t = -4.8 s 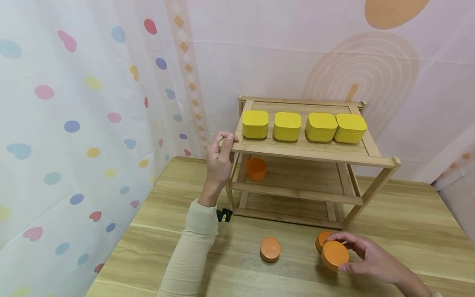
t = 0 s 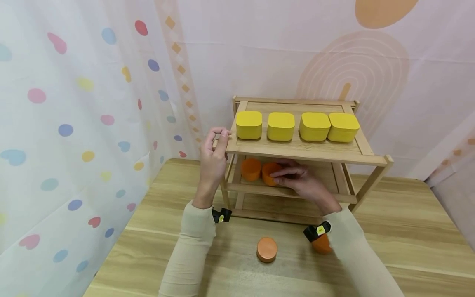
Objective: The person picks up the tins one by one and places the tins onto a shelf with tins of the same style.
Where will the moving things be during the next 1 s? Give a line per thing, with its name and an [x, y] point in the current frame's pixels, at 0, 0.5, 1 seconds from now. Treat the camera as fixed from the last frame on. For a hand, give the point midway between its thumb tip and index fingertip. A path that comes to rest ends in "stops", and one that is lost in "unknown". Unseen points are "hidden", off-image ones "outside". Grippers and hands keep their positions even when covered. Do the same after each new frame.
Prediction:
right hand: [263, 178] [266, 176] [270, 189]

